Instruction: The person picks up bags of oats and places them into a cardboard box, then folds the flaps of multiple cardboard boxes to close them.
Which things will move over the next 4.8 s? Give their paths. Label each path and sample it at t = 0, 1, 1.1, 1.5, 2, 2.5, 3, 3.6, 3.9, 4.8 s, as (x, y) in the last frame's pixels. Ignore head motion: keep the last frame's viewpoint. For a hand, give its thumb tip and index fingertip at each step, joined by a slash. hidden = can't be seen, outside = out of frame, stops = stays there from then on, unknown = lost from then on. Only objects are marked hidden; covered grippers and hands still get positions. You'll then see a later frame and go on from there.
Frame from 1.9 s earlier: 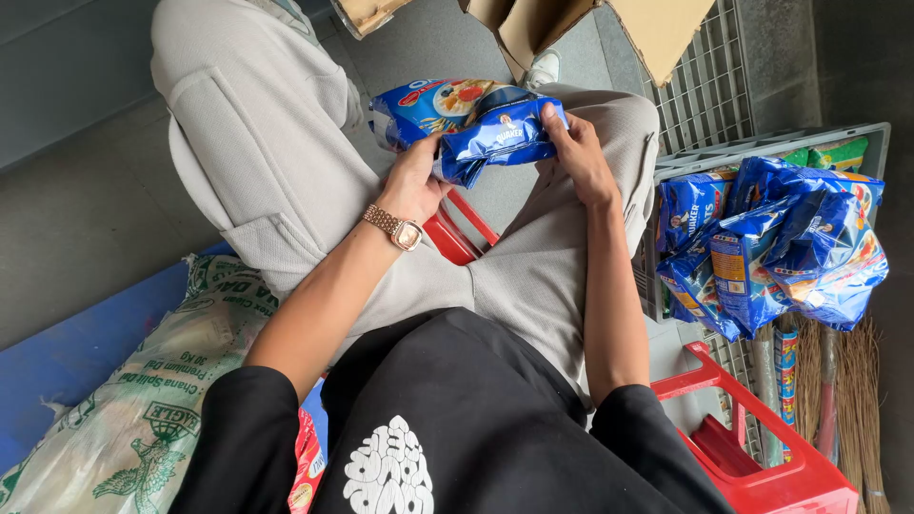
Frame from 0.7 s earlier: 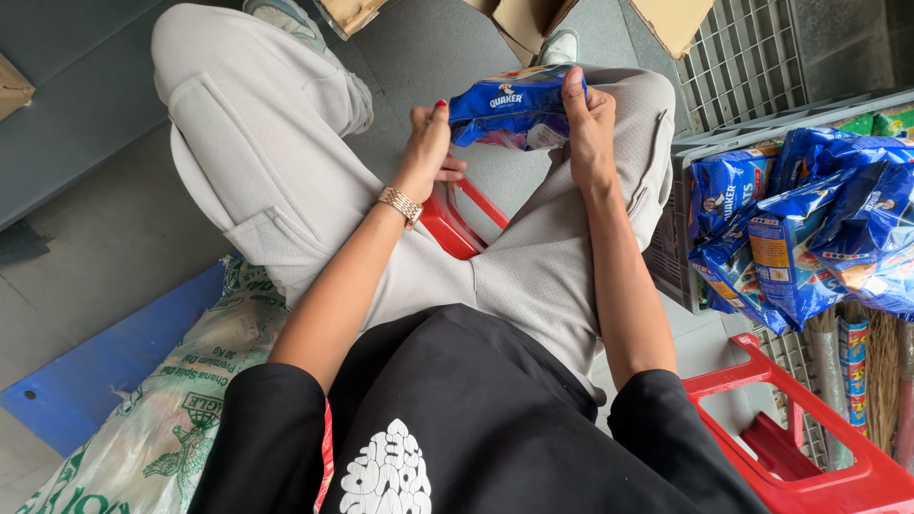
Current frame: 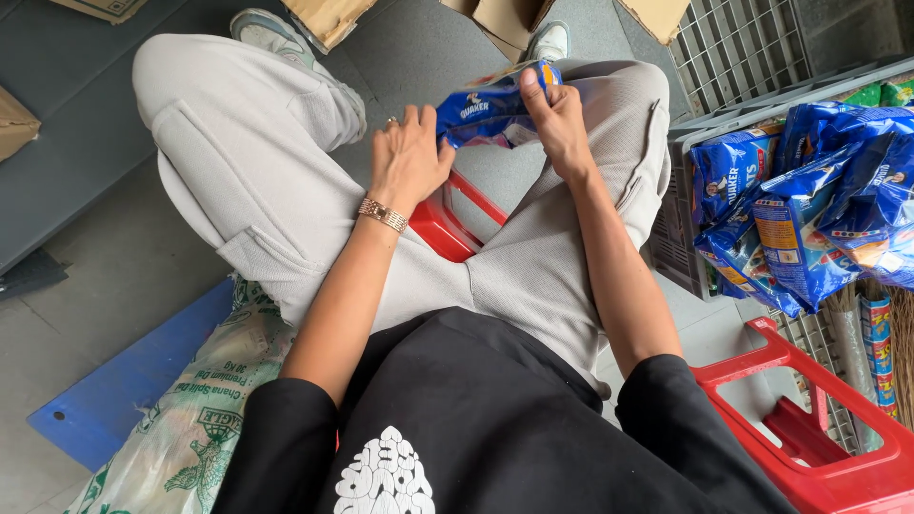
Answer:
blue Quaker oats bag: (493, 109) (497, 130) (500, 127) (504, 141) (500, 96) (421, 165) (461, 184) (462, 214) (470, 248) (577, 153)
left hand: (443, 140)/(425, 123) (478, 183)/(457, 194) (481, 184)/(462, 195) (468, 160)/(452, 163) (396, 94)/(385, 89) (400, 136)/(427, 152) (386, 143)/(427, 154) (364, 150)/(425, 155) (344, 125)/(426, 122) (464, 176)/(471, 139)
right hand: (529, 75)/(530, 120) (555, 78)/(540, 68) (554, 120)/(521, 89) (544, 115)/(546, 98) (558, 95)/(561, 85) (416, 357)/(437, 378) (553, 222)/(611, 189) (495, 107)/(509, 107) (517, 214)/(506, 193) (723, 165)/(694, 152)

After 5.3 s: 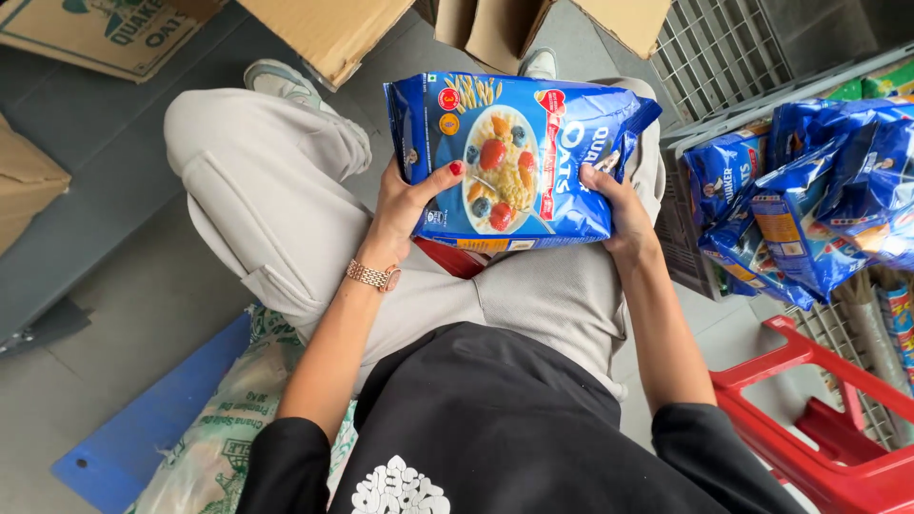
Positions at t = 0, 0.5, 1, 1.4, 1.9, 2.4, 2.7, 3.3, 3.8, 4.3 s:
blue Quaker oats bag: (517, 160) (609, 130) (678, 183) (656, 232) (594, 285) (638, 215) (619, 214) stops
left hand: (457, 171)/(449, 149) (393, 115)/(427, 114) (415, 111)/(442, 120) (423, 121)/(442, 121) (417, 128)/(434, 131) (417, 114)/(434, 112) (419, 118)/(435, 116) (424, 116)/(441, 112) (422, 114)/(440, 111) (395, 113)/(418, 107)
right hand: (589, 171)/(579, 153) (667, 185)/(655, 166) (707, 245)/(693, 222) (656, 277)/(648, 264) (598, 290)/(608, 291) (661, 243)/(671, 242) (622, 276)/(624, 271) (594, 243)/(595, 235) (678, 154)/(677, 139) (504, 66)/(500, 64)

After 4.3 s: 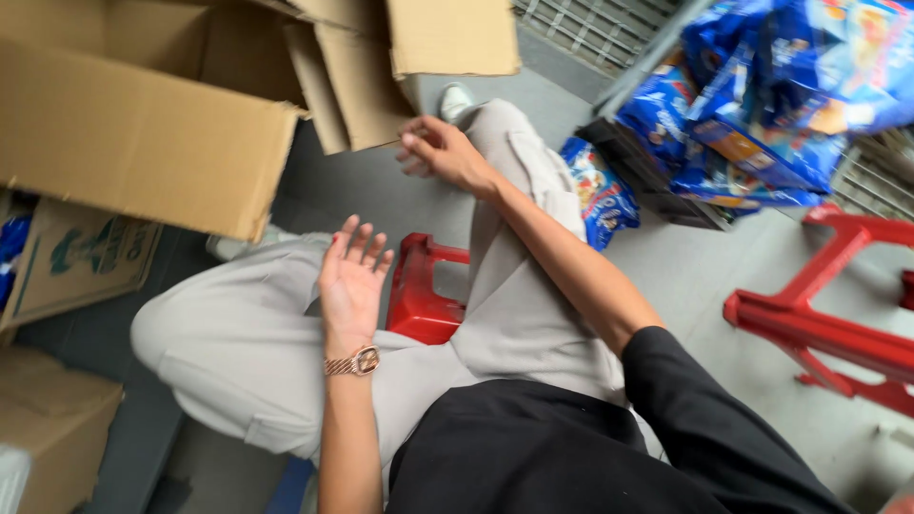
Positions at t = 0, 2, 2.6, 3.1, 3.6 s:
left hand: (337, 236)/(355, 218) (213, 14)/(215, 5) (194, 34)/(197, 22) unknown
right hand: (410, 142)/(408, 138) (433, 186)/(427, 177) (420, 181)/(421, 175) (422, 169)/(429, 163) (386, 143)/(390, 162)

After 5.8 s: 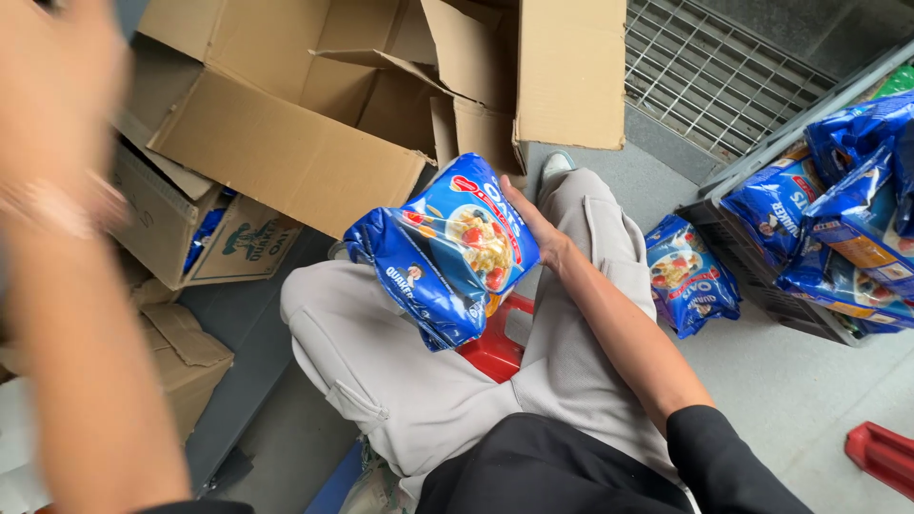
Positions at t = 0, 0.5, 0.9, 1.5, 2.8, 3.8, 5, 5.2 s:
blue Quaker oats bag: (446, 250) (446, 230) (456, 225) (459, 224) (452, 231) (457, 247) (508, 222) (521, 216)
right hand: (506, 178)/(470, 204) (506, 179)/(480, 195) (507, 178)/(497, 180) (518, 168)/(495, 183) (508, 177)/(500, 183) (515, 177)/(507, 178) (601, 147)/(602, 148) (612, 137)/(605, 146)

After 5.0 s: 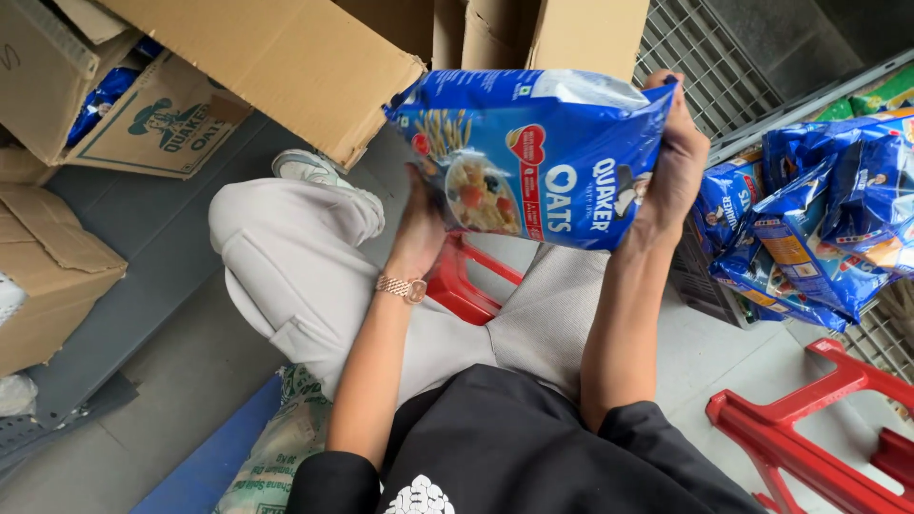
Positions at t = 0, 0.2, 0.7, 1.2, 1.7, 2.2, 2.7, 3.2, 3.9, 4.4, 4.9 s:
blue Quaker oats bag: (531, 157) (542, 157) (546, 163) (426, 182) (394, 168) (553, 131) (572, 131) (587, 128) (585, 127) (577, 123) (629, 139)
left hand: (416, 175)/(448, 158) (421, 176)/(460, 169) (448, 187)/(470, 219) (370, 189)/(405, 170) (317, 194)/(357, 204) (452, 194)/(472, 204) (465, 203)/(476, 217) (475, 201)/(483, 197) (500, 207)/(533, 217) (497, 211)/(492, 225) (505, 229)/(498, 232)
right hand: (659, 94)/(662, 95) (667, 91)/(660, 96) (649, 106)/(649, 108) (478, 181)/(461, 187) (498, 160)/(506, 188) (665, 79)/(633, 130) (709, 74)/(665, 134) (716, 76)/(670, 135) (638, 108)/(622, 170) (672, 100)/(640, 152) (744, 83)/(711, 128)

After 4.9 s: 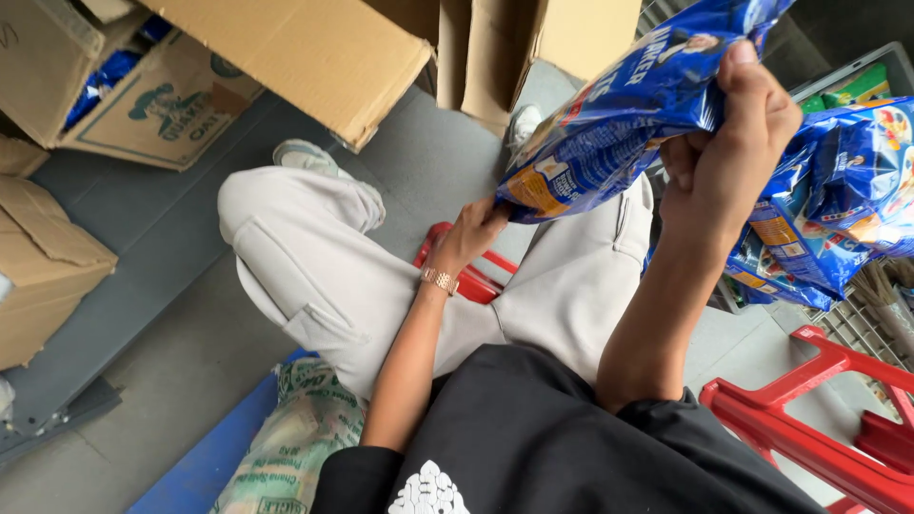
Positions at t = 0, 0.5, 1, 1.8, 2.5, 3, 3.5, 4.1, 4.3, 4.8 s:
blue Quaker oats bag: (628, 114) (581, 116) (543, 112) (527, 142) (508, 149) (559, 163) (546, 113) (545, 159) (552, 147) (612, 149)
left hand: (502, 212)/(494, 217) (528, 226)/(490, 142) (516, 206)/(481, 142) (451, 177)/(485, 164) (503, 225)/(467, 170) (525, 237)/(506, 156) (525, 182)/(500, 146) (534, 211)/(515, 201) (519, 226)/(489, 196) (512, 212)/(509, 210)
right hand: (747, 45)/(714, 92) (661, 49)/(653, 107) (528, 98)/(524, 150) (598, 92)/(572, 94) (574, 79)/(574, 45) (618, 70)/(608, 83) (568, 112)/(561, 108) (620, 79)/(611, 88) (644, 90)/(635, 109) (740, 65)/(735, 81)

